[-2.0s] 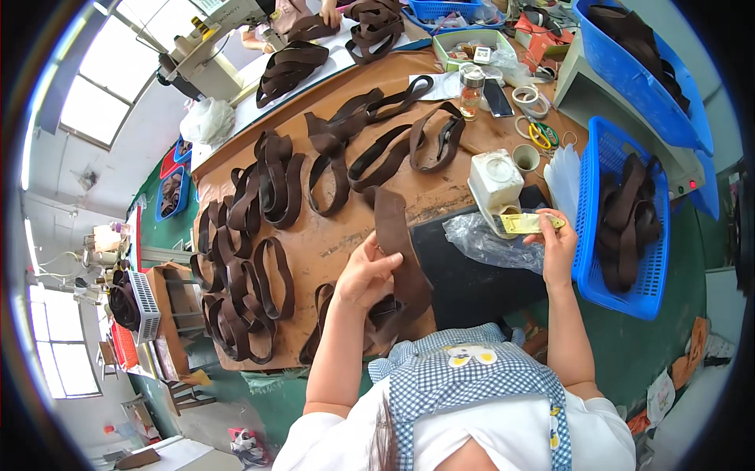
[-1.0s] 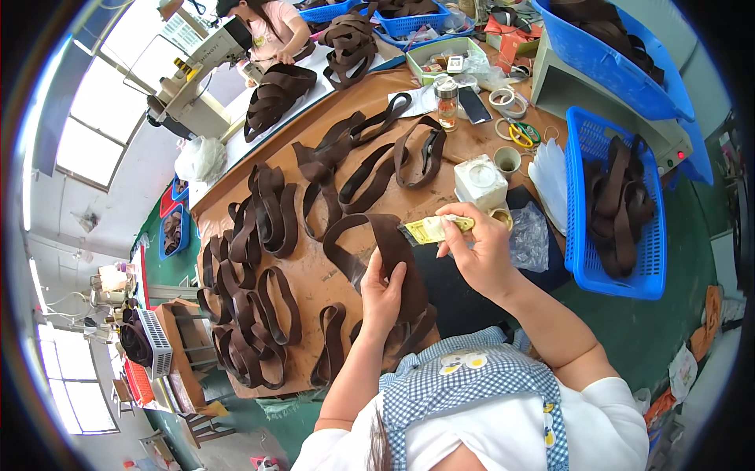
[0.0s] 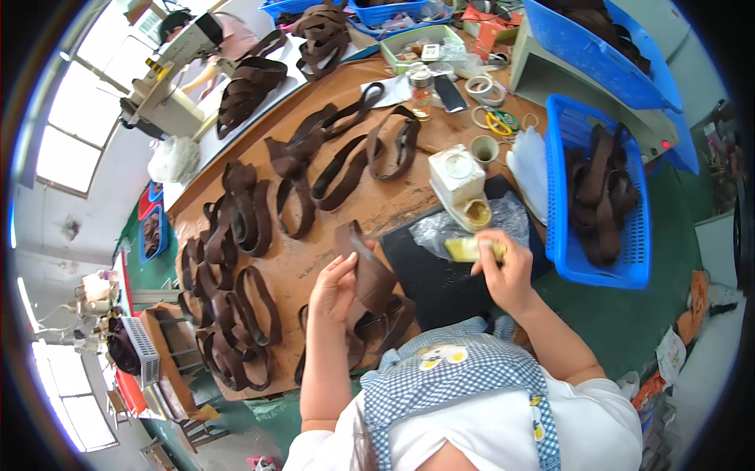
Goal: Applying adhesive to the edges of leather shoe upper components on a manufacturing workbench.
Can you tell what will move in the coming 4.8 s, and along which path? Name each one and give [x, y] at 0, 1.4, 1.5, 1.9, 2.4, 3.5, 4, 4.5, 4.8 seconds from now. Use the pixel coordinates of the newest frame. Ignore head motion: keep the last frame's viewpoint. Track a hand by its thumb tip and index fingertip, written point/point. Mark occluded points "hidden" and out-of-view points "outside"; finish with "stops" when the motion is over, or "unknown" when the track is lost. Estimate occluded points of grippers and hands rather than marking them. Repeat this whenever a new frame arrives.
yellow glue brush: [472, 250] [406, 223] [397, 224] [397, 264] [445, 244] [389, 267] [475, 222] [490, 233] [500, 229]
brown leather loop: [368, 268] [339, 262] [338, 263] [339, 266] [321, 255] [343, 254] [313, 153] [323, 133] [323, 137]
left hand: [348, 256]/[359, 245] [350, 258]/[344, 243] [351, 258]/[344, 242] [335, 251]/[338, 238] [336, 257]/[331, 234] [323, 232]/[329, 226] [299, 180]/[295, 169] [325, 167]/[332, 162] [359, 278]/[365, 283]
right hand: [483, 242]/[479, 239] [421, 210]/[413, 207] [409, 213]/[402, 209] [411, 255]/[404, 250] [461, 243]/[452, 234] [419, 275]/[403, 275] [489, 224]/[484, 217] [502, 234]/[497, 226] [512, 227]/[507, 220]

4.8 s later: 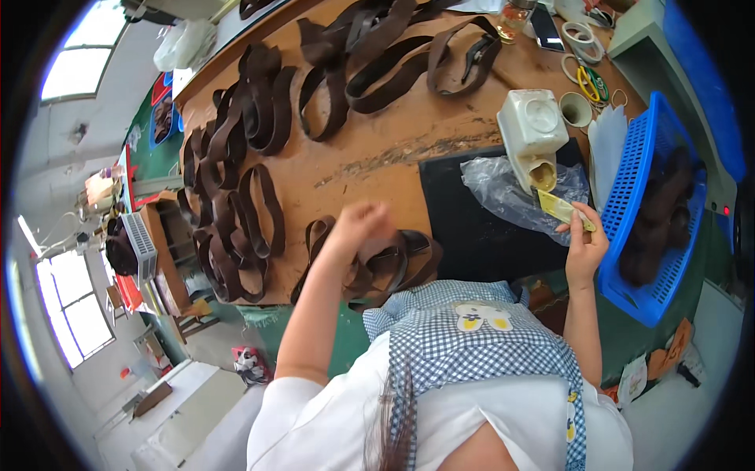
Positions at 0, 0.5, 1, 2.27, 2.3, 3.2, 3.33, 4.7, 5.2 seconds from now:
yellow glue brush: [563, 210] [556, 201] [561, 205] [555, 183] [555, 183] [559, 184] [551, 177] [558, 204] [577, 194]
brown leather loop: hidden [390, 298] [390, 298] [390, 298] [390, 298] [418, 278] [418, 285] [425, 254] [417, 257]
brown leather loop: hidden [357, 316] [371, 371] [371, 378] [367, 362] [342, 317] stops
left hand: [387, 207]/[391, 213] [367, 232]/[382, 237] [400, 286]/[403, 265] [332, 281]/[343, 270] [328, 276]/[336, 266] [411, 263]/[413, 272] [397, 249]/[407, 255] [432, 256]/[427, 233] [403, 253]/[402, 247]
right hand: [575, 215]/[573, 204] [569, 204]/[567, 195] [574, 207]/[573, 199] [566, 183]/[566, 176] [565, 183]/[565, 176] [568, 185]/[569, 178] [558, 178]/[558, 171] [579, 201]/[572, 192] [598, 194]/[594, 187]

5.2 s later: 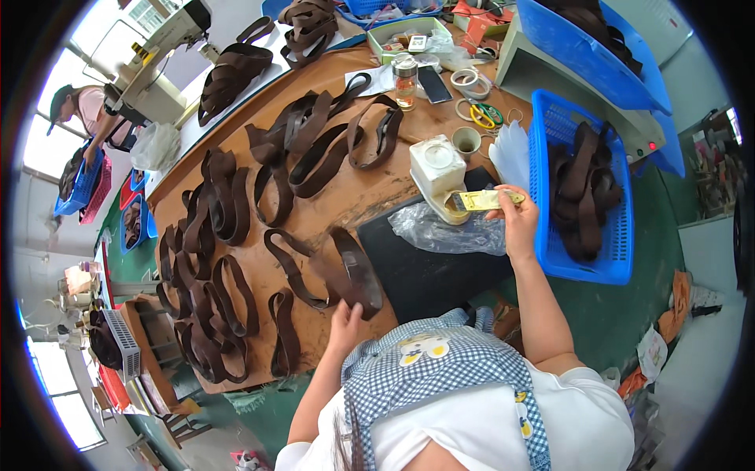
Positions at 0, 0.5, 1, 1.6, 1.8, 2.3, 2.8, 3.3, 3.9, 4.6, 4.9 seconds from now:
yellow glue brush: [484, 200] [463, 201] [437, 210] [379, 222] [391, 245] [442, 244] [428, 233] [461, 221] [417, 224] [400, 266] [435, 246]
brown leather loop: [352, 273] [354, 253] [344, 240] [343, 233] [345, 244] [341, 242] [352, 269] [386, 278] [347, 241] stops
left hand: [361, 308]/[361, 305] [345, 267]/[324, 240] [351, 250]/[329, 223] [344, 239]/[327, 213] [328, 234]/[320, 213] [323, 243]/[319, 228] [334, 246]/[347, 238] [419, 301]/[407, 291] [355, 255]/[350, 233] [328, 239]/[327, 224] [343, 254]/[335, 225]
right hand: [501, 192]/[496, 188] [471, 196]/[470, 191] [452, 199]/[445, 198] [394, 215]/[386, 208] [409, 242]/[400, 235] [457, 242]/[450, 236] [445, 230]/[437, 221] [474, 217]/[468, 209] [433, 218]/[426, 210] [419, 264]/[410, 255] [450, 247]/[442, 238]

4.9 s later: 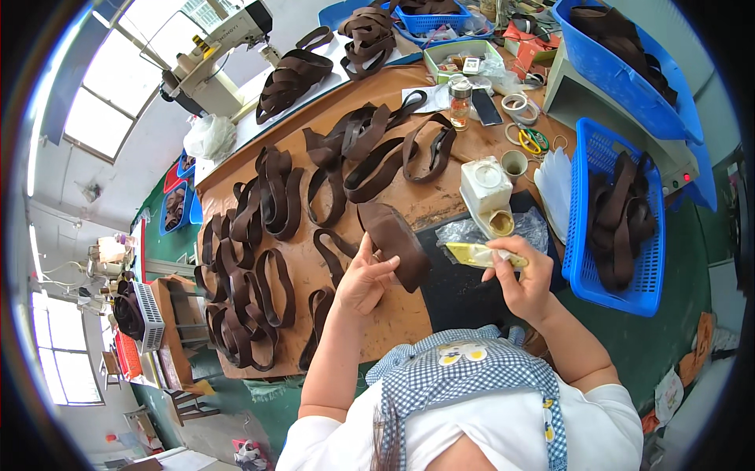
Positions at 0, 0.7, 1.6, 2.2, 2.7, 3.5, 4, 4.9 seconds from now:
yellow glue brush: [481, 256] [488, 229] [513, 216] [464, 216] [420, 252] [490, 227] [496, 232] [512, 227]
brown leather loop: [395, 244] [394, 226] [423, 214] [373, 225] [369, 252] [294, 175] [314, 150] [314, 161]
left hand: [394, 256]/[388, 229] [394, 246]/[399, 238] [396, 200]/[399, 205] [378, 247]/[373, 229] [370, 249]/[375, 235] [308, 209]/[298, 194] [318, 177]/[313, 169] [379, 300]/[362, 286]
right hand: [495, 258]/[489, 249] [505, 230]/[498, 221] [516, 222]/[515, 216] [485, 207]/[477, 205] [439, 251]/[432, 242] [510, 224]/[504, 221] [516, 234]/[511, 232] [521, 224]/[520, 221]

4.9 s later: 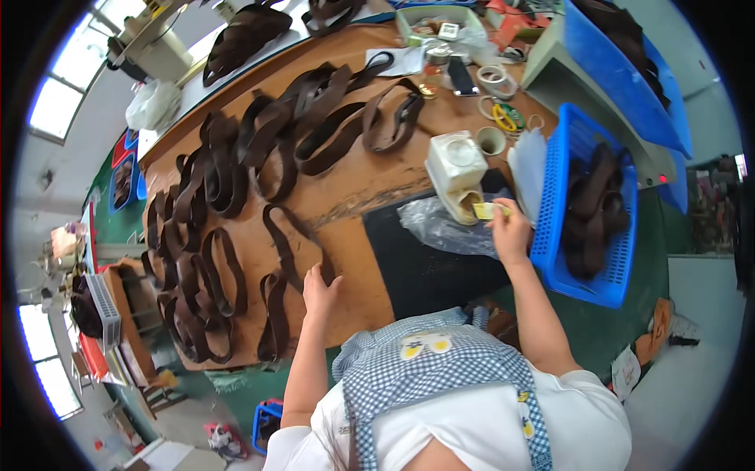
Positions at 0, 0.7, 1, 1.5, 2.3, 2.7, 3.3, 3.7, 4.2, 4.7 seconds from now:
yellow glue brush: [488, 211] [472, 224] [444, 199] [422, 207] [437, 275] [493, 210] stops
brown leather loop: [297, 247] [354, 239] [387, 232] [380, 245] [395, 274] [380, 280] [348, 273] [341, 278] [341, 291] [357, 292]
left hand: [338, 278]/[320, 263] [357, 257]/[342, 229] [365, 267]/[352, 238] [366, 270]/[355, 239] [356, 251]/[344, 221] [346, 253]/[337, 226] [378, 259]/[359, 226] [387, 271]/[378, 246] [355, 249]/[357, 251] [352, 244]/[361, 250]
right hand: [497, 207]/[496, 203] [488, 212]/[483, 211] [467, 185]/[458, 179] [435, 193]/[427, 190] [453, 273]/[450, 265] [500, 203]/[498, 201] [429, 263]/[436, 220] [408, 279]/[406, 229] [410, 287]/[411, 237] [413, 287]/[415, 235]

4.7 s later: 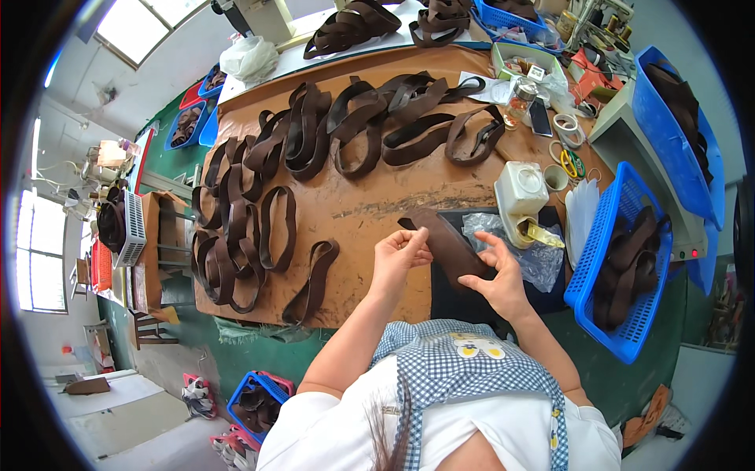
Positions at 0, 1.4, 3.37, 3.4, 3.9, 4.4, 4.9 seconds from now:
yellow glue brush: [541, 234] [541, 234] [503, 213] [501, 212] [480, 257] [491, 242] [459, 226]
brown leather loop: [446, 245] [439, 248] [415, 222] [417, 221] [417, 230] [414, 235] [412, 245]
left hand: [418, 230]/[423, 239] [352, 337]/[362, 335] [415, 249]/[409, 220] [416, 249]/[410, 220] [410, 239]/[404, 213] [399, 242]/[396, 217] [403, 242]/[402, 222]
right hand: [462, 282]/[476, 237] [458, 271]/[463, 226] [527, 207]/[514, 204] [521, 206]/[509, 202] [488, 259]/[487, 249] [502, 242]/[495, 234] [467, 230]/[466, 217]

